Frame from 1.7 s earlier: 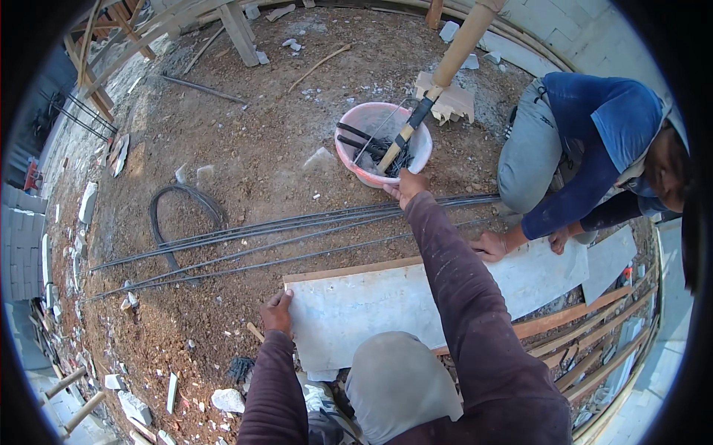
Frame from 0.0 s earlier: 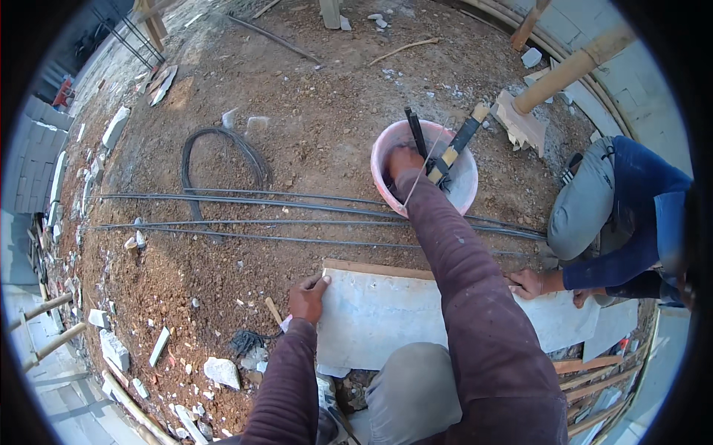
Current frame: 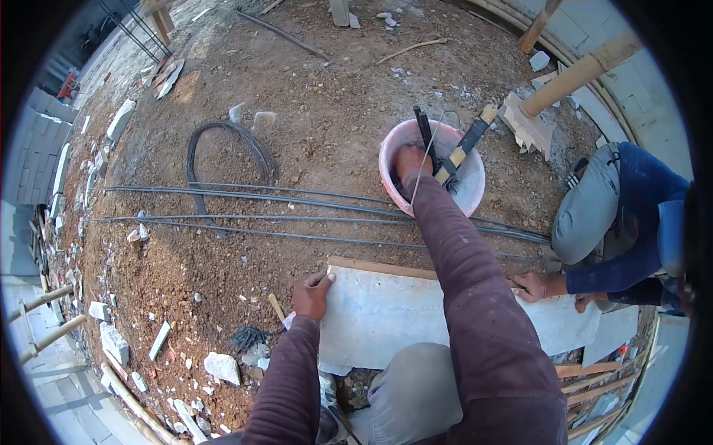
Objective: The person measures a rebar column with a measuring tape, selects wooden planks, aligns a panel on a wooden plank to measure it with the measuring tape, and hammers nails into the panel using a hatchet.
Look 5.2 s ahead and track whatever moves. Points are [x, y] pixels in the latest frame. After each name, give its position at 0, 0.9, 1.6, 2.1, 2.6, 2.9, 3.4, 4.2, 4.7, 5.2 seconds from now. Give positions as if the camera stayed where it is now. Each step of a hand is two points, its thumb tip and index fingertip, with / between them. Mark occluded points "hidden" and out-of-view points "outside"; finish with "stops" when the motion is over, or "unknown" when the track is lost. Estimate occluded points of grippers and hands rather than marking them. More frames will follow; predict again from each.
hatchet with taped wooden handle: [461, 152] [461, 152] [461, 152] [461, 152] [461, 152] [461, 152] [448, 157] [453, 266] [370, 279] [388, 287]
small steel nail: hidden [345, 269] [330, 272] [338, 271] [336, 271] [328, 274] [332, 274] stops
left hand: [328, 277]/[324, 274] [330, 268]/[329, 265] [320, 268]/[320, 270] [330, 267]/[325, 267] [338, 269]/[335, 265] stops
right hand: [403, 153]/[403, 156] [351, 267]/[348, 266] [340, 270]/[343, 266] [358, 261]/[353, 263] [351, 260]/[351, 261] [373, 248]/[373, 244] [440, 164]/[440, 161] [448, 298]/[460, 280] [382, 306]/[378, 277] [396, 312]/[397, 283]

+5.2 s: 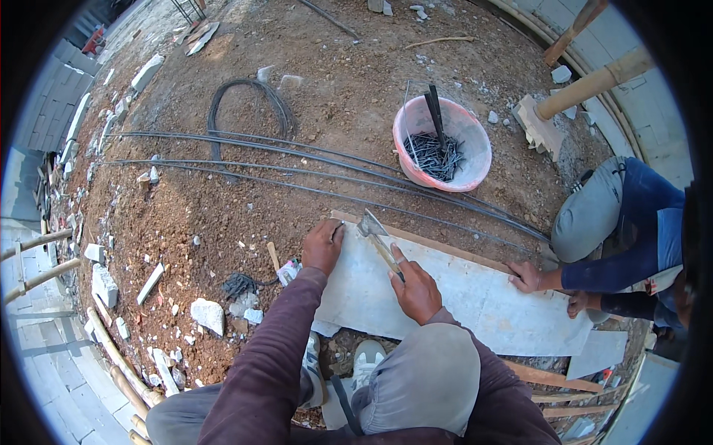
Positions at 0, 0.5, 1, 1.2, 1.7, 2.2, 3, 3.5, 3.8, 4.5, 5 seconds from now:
hatchet with taped wooden handle: [387, 255] [393, 264] [387, 267] [382, 235] [397, 245] [357, 243] [343, 213] [380, 235] [309, 194] [376, 241] [410, 282]
left hand: [342, 226]/[339, 222] [334, 244]/[324, 255] [329, 242]/[322, 251] [329, 242]/[322, 252] [327, 242]/[318, 252] [326, 243]/[317, 253] [333, 240]/[327, 253] [339, 240]/[334, 252] [334, 240]/[329, 251] [334, 244]/[328, 256] [342, 234]/[326, 227]
right hand: [392, 273]/[396, 244] [397, 283]/[403, 256] [391, 289]/[398, 276] [385, 259]/[390, 238] [388, 259]/[394, 244] [366, 252]/[380, 251] [367, 230]/[383, 221] [392, 253]/[402, 247] [338, 218]/[355, 197] [390, 253]/[403, 246] [416, 301]/[424, 304]

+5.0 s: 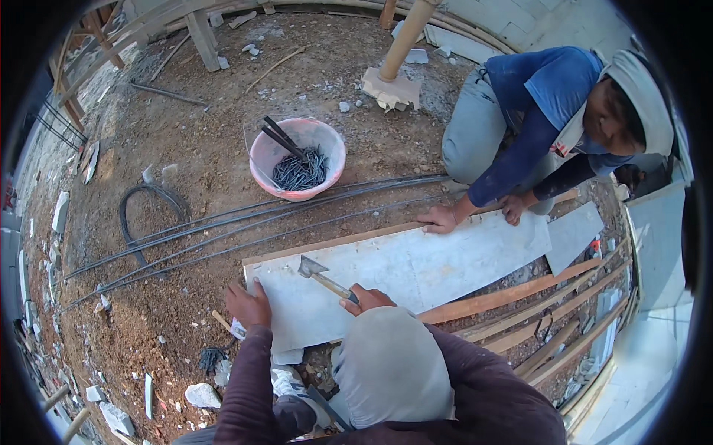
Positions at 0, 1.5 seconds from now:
hatchet with taped wooden handle: [332, 286] [463, 310]
left hand: [259, 278]/[246, 278] [346, 244]/[337, 229]
right hand: [346, 299]/[358, 297] [476, 301]/[472, 302]

